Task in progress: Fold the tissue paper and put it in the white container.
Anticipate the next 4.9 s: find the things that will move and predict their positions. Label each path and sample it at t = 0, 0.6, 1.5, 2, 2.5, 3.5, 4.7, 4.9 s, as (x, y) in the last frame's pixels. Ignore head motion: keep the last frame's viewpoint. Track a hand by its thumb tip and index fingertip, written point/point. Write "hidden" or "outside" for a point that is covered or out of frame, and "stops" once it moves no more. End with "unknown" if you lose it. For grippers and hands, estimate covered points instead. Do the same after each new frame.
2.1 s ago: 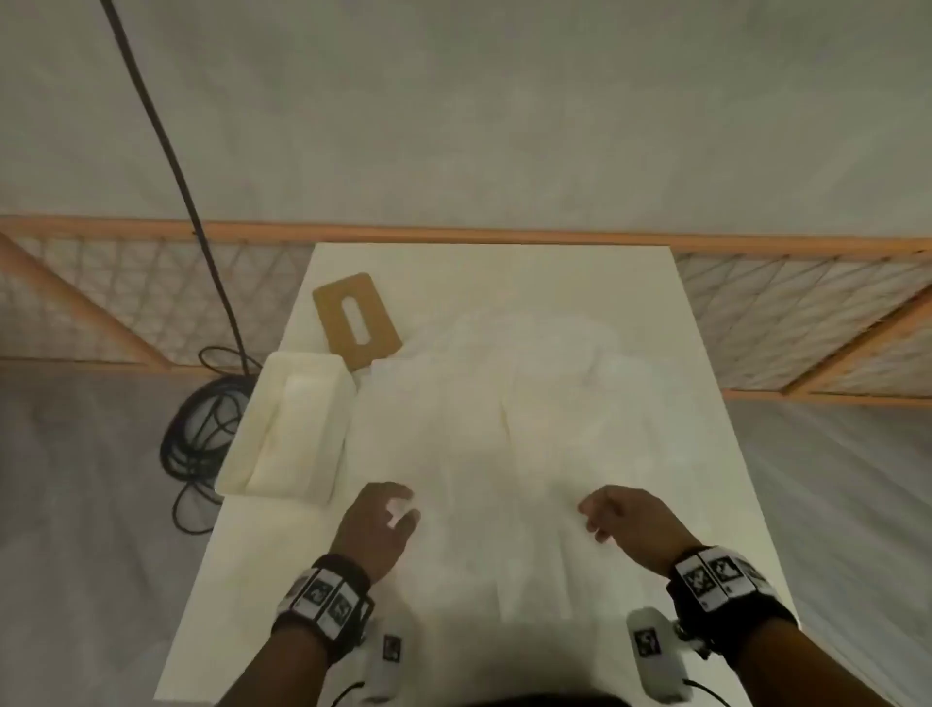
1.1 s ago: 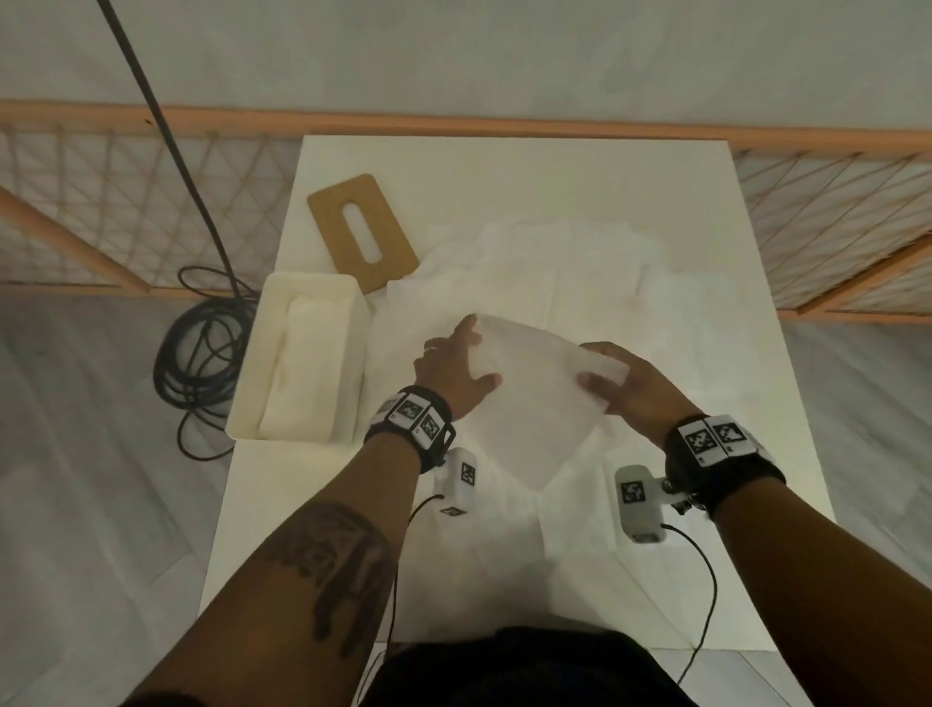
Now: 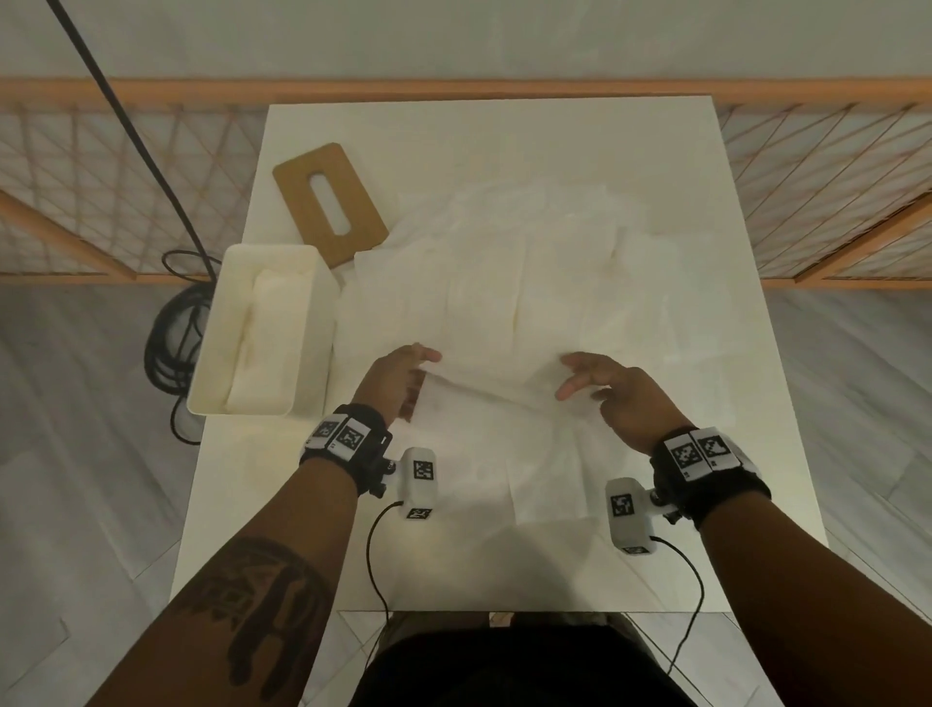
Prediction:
white tissue sheet: hidden (527, 309) (583, 357) (587, 373) (516, 388) (513, 425) (522, 423) (522, 423)
white tissue sheet: hidden hidden hidden hidden hidden hidden (526, 324) (537, 309)
left hand: (424, 350)/(443, 361) (443, 406)/(443, 378) (518, 349)/(516, 333) (540, 355)/(549, 372) (451, 373)/(455, 358) (447, 403)/(456, 375) (506, 318)/(486, 256) (489, 275)/(489, 270)
right hand: (617, 412)/(561, 397) (576, 326)/(592, 333) (605, 313)/(576, 306) (593, 344)/(557, 308) (566, 387)/(555, 367) (562, 414)/(559, 379) (558, 304)/(554, 296) (559, 324)/(577, 304)

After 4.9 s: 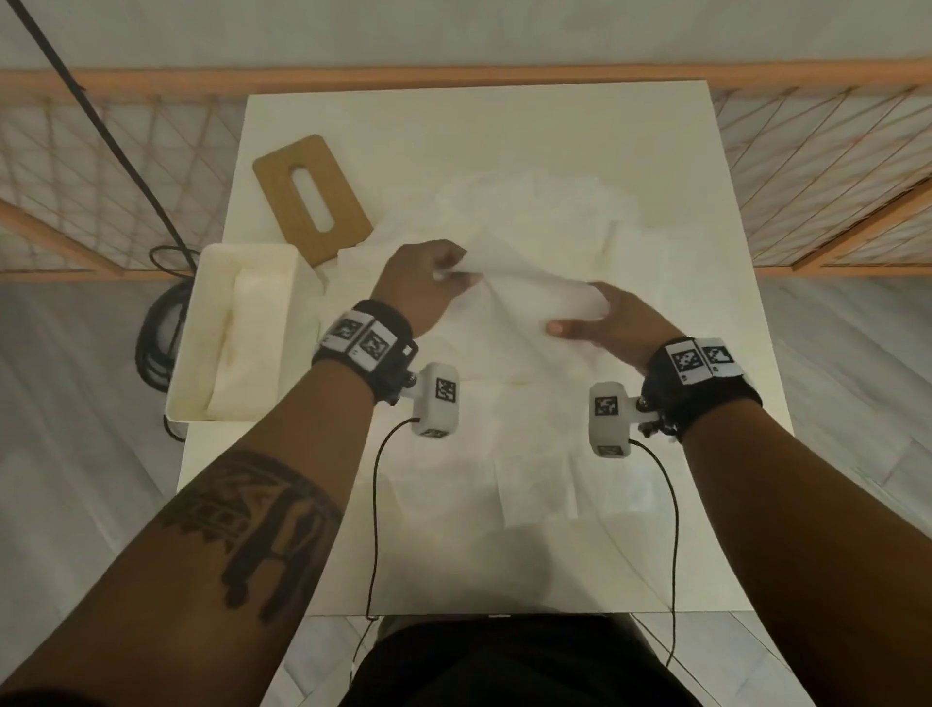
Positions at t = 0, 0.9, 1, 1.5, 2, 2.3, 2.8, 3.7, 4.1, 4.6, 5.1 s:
white tissue sheet: (521, 309) (498, 379) (495, 395) (493, 421) (501, 418) (501, 418) (501, 418) hidden hidden hidden hidden
white tissue sheet: hidden hidden hidden hidden (518, 305) (538, 293) (589, 279) (537, 347) (494, 376) (492, 409) (495, 417)
left hand: (473, 273)/(473, 269) (413, 359)/(441, 354) (438, 363)/(441, 362) (441, 407)/(447, 376) (449, 403)/(450, 379) (464, 361)/(452, 347) (474, 322)/(465, 326) (472, 337)/(480, 367) (430, 367)/(433, 347) (420, 389)/(443, 388) (436, 414)/(442, 405)
right hand: (545, 324)/(564, 302) (587, 357)/(551, 354) (566, 356)/(549, 367) (547, 407)/(542, 361) (558, 292)/(603, 315) (583, 284)/(591, 297) (626, 272)/(646, 288) (585, 301)/(561, 299) (562, 345)/(550, 340) (571, 381)/(543, 383) (561, 406)/(548, 396)

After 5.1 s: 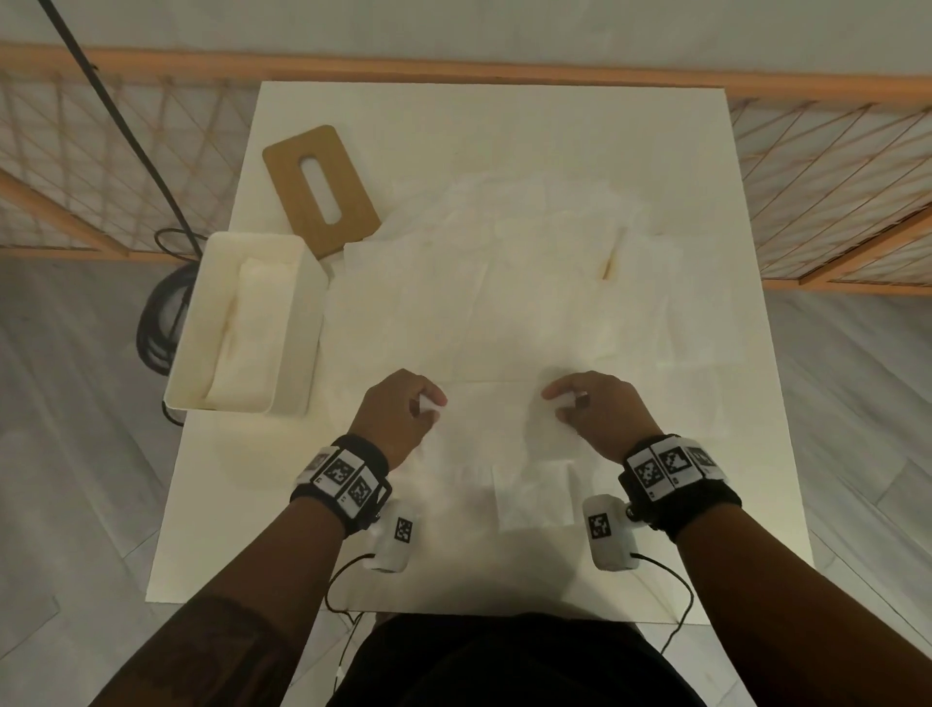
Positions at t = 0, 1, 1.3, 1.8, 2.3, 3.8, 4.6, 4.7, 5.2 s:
white tissue sheet: hidden (540, 279) (515, 292) (498, 314) (484, 330) (502, 425) (525, 428) (526, 427) (509, 410)
left hand: (436, 413)/(442, 405) (481, 420)/(485, 381) (474, 298)/(469, 191) (451, 313)/(458, 298) (428, 334)/(439, 344) (441, 404)/(457, 385) (452, 407)/(475, 386) (460, 420)/(480, 390) (460, 388)/(463, 388)
right hand: (561, 412)/(549, 401) (560, 276)/(570, 279) (535, 284)/(519, 273) (607, 295)/(545, 323) (524, 355)/(526, 343) (571, 409)/(571, 372) (582, 366)/(580, 414) (581, 363)/(577, 416) (576, 348)/(549, 389)

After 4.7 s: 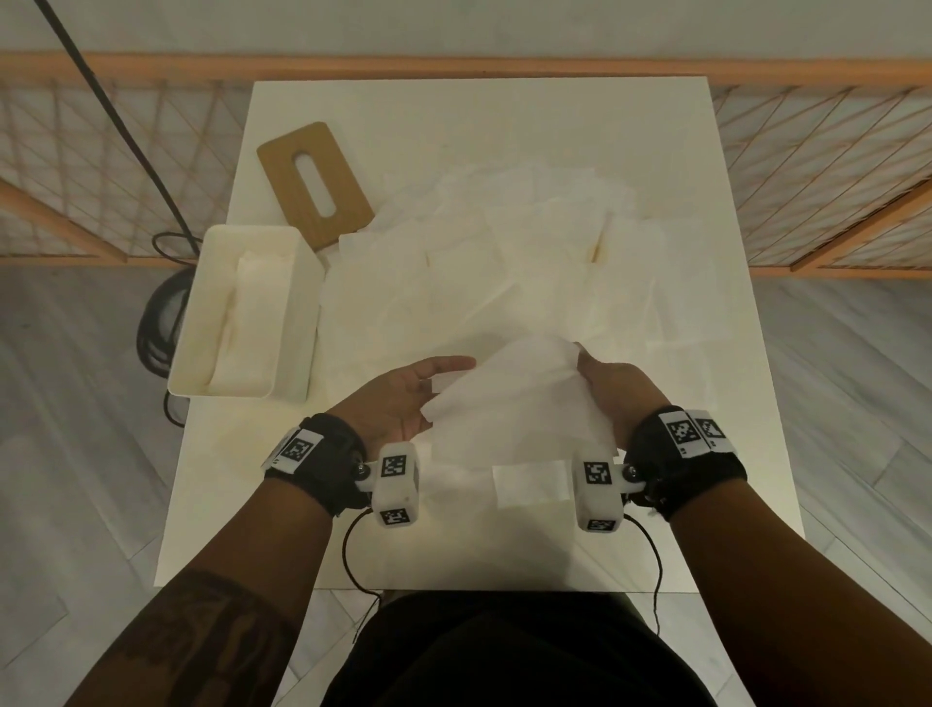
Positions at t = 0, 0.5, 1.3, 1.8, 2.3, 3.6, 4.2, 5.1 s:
white tissue sheet: (520, 404) (502, 387) (504, 385) (500, 407) (501, 399) (498, 404) (500, 416) (500, 416)
white tissue sheet: hidden hidden hidden hidden hidden hidden (490, 304) (519, 281)
left hand: (455, 398)/(474, 369) (455, 368)/(458, 369) (418, 377)/(453, 368) (438, 395)/(451, 385) (452, 376)/(437, 366) (438, 374)/(445, 373) (479, 399)/(497, 375) (477, 333)/(461, 331)
right hand: (571, 342)/(570, 394) (565, 324)/(541, 368) (595, 381)/(556, 370) (564, 399)/(550, 382) (551, 366)/(563, 357) (553, 379)/(552, 363) (528, 310)/(538, 298) (569, 251)/(565, 247)

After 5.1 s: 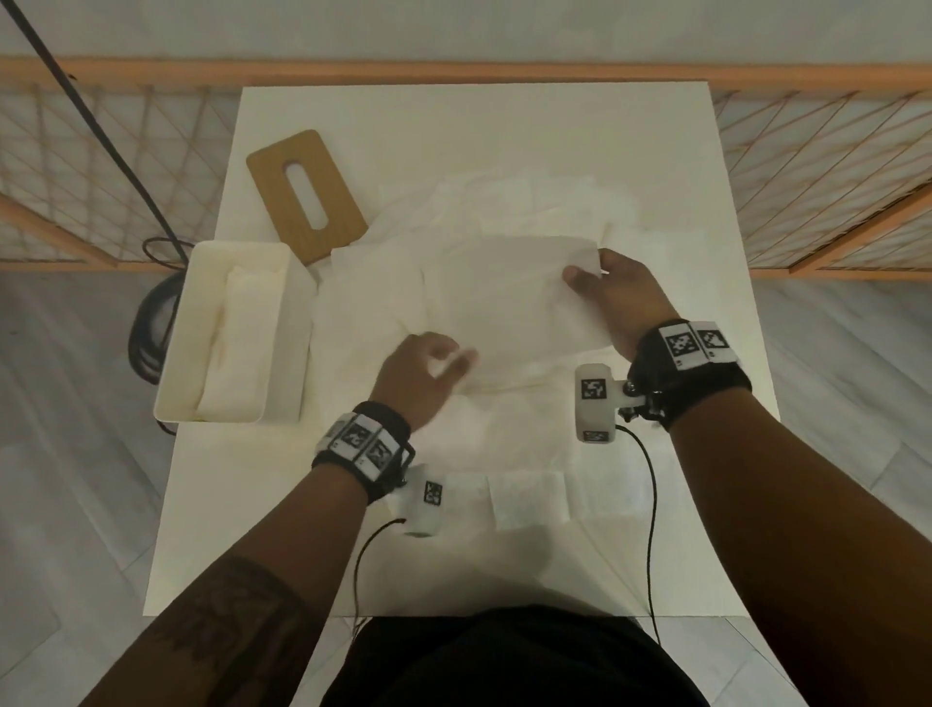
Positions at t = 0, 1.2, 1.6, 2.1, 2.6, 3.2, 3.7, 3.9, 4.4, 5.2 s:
white tissue sheet: (517, 299) (507, 367) (489, 367) (491, 391) (501, 440) (493, 433) (498, 439) stops
white tissue sheet: hidden hidden hidden hidden hidden hidden (526, 317) (527, 316) (555, 293) (496, 371)
left hand: (474, 353)/(458, 349) (443, 344)/(454, 324) (422, 332)/(438, 325) (405, 372)/(444, 362) (441, 430)/(452, 426) (432, 432)/(439, 424) (464, 425)/(483, 386) (464, 424)/(483, 385) (442, 281)/(426, 282) (437, 355)/(447, 337)
right hand: (568, 269)/(564, 264) (571, 315)/(546, 305) (557, 343)/(540, 326) (580, 362)/(542, 354) (564, 432)/(550, 404) (552, 419)/(546, 407) (549, 327)/(594, 305) (563, 318)/(582, 310) (556, 290)/(542, 267) (549, 351)/(536, 348)

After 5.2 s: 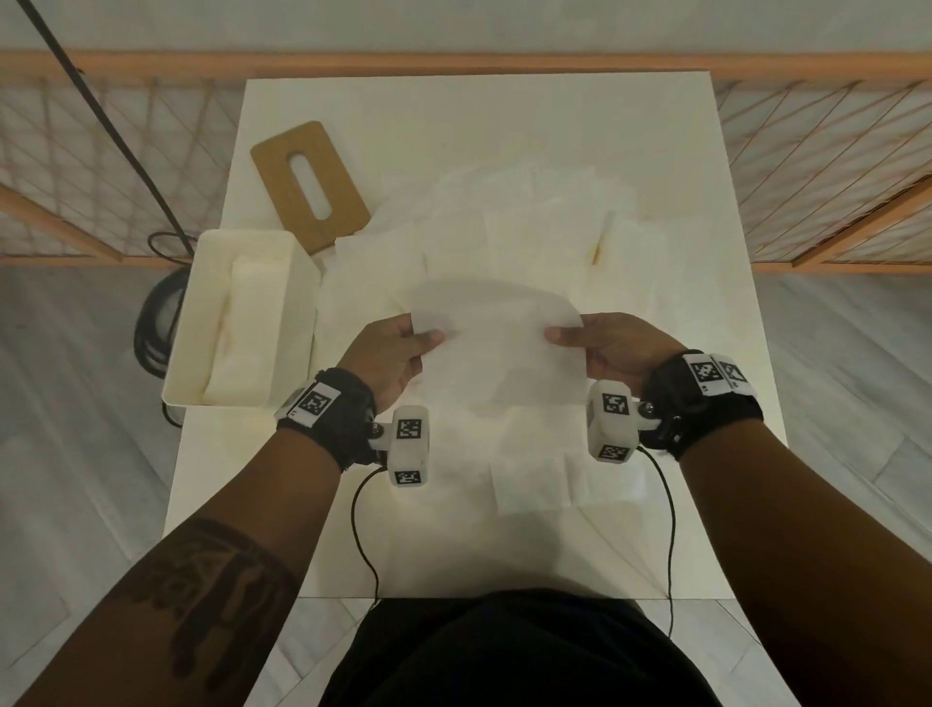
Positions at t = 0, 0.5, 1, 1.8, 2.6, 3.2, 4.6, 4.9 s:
white tissue sheet: (498, 357) (506, 349) (503, 368) (501, 416) (509, 416) stops
white tissue sheet: hidden hidden hidden (470, 289) (470, 289) (473, 284) (507, 296) (503, 363)
left hand: (439, 341)/(450, 323) (433, 332)/(446, 320) (410, 360)/(454, 350) (442, 404)/(450, 400) (503, 400)/(502, 357) (502, 398)/(506, 362) (440, 327)/(445, 311) (413, 348)/(448, 345)
right hand: (551, 336)/(538, 334) (568, 329)/(555, 313) (590, 344)/(551, 340) (562, 410)/(554, 396) (501, 280)/(501, 241) (504, 251)/(509, 236) (577, 323)/(582, 319) (599, 341)/(564, 339)

